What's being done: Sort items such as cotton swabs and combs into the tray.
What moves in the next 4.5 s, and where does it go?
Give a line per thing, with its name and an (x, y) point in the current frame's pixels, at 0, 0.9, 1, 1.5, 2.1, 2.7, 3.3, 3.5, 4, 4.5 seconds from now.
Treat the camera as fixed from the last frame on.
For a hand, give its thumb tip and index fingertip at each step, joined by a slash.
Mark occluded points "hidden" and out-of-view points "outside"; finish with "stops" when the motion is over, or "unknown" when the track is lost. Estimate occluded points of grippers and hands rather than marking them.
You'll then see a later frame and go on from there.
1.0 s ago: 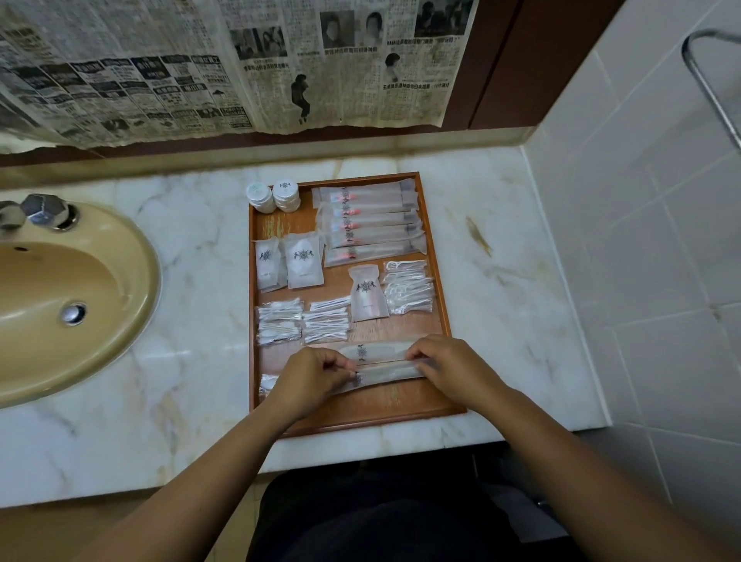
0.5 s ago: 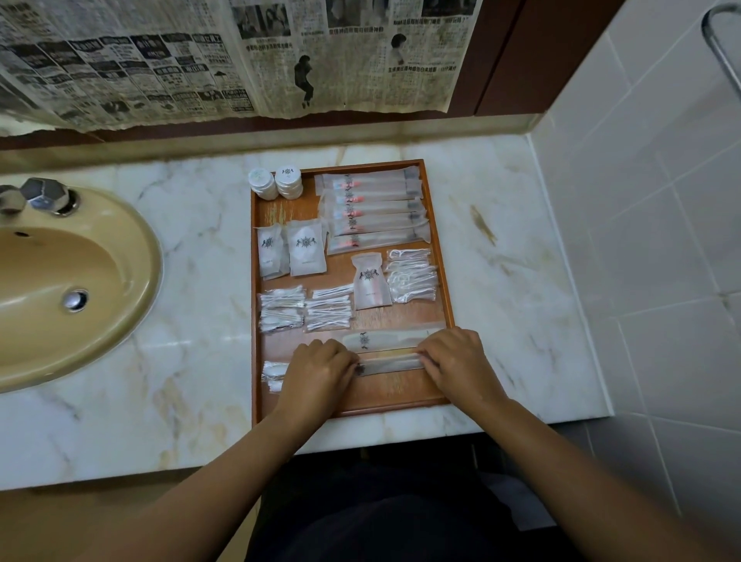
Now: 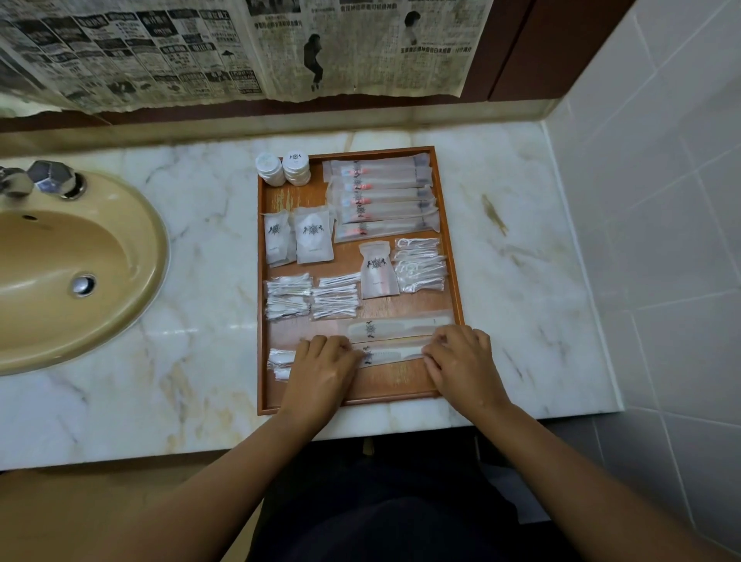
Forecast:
comb in frosted sleeve: (394, 353) (391, 372) (377, 373) stops
comb in frosted sleeve: (398, 327) (392, 349) (375, 347) (369, 345) stops
small white wrapped tube: (281, 373) (281, 373) (282, 374) (285, 380) (295, 393) stops
small frosted sachet with logo: (377, 269) (377, 269) (377, 269) (377, 269) (377, 269) (377, 269) (371, 265) (373, 273) (375, 278) (375, 296)
left hand: (349, 361)/(356, 349) (352, 372)/(356, 353) (319, 364)/(322, 350) (275, 365)/(286, 355) (274, 329)/(280, 317) (282, 313)/(289, 295) (298, 306)/(303, 280) (330, 312)/(338, 283) (323, 316)/(339, 290) (324, 308)/(337, 281)
right hand: (431, 359)/(430, 353) (417, 362)/(414, 351) (390, 359)/(388, 346) (308, 381)/(307, 376) (321, 341)/(319, 331) (358, 324)/(341, 296) (338, 302)/(343, 277) (380, 289)/(373, 267) (381, 306)/(380, 288) (378, 323)/(377, 304)

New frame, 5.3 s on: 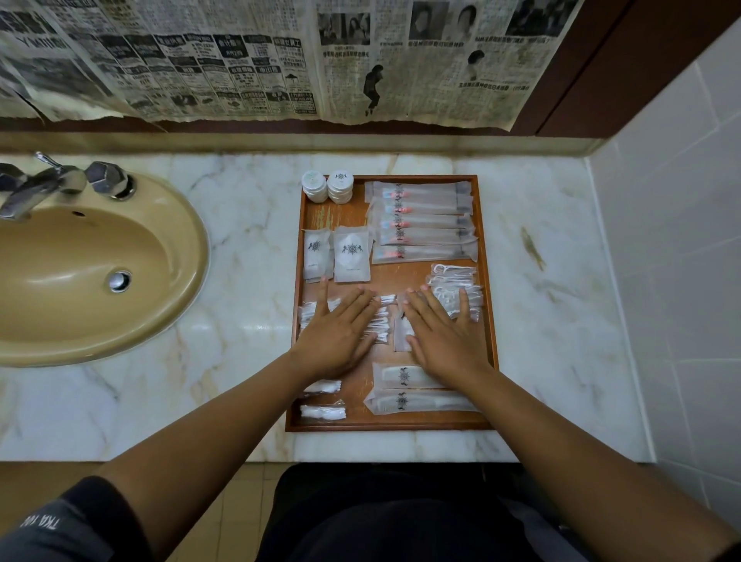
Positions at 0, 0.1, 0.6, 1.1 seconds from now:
left hand: (374, 331)/(375, 296) (382, 325)/(385, 290) (393, 321)/(402, 304) (410, 321)/(414, 302)
right hand: (411, 334)/(409, 299) (416, 335)/(412, 309) (415, 359)/(411, 335) (419, 359)/(414, 336)

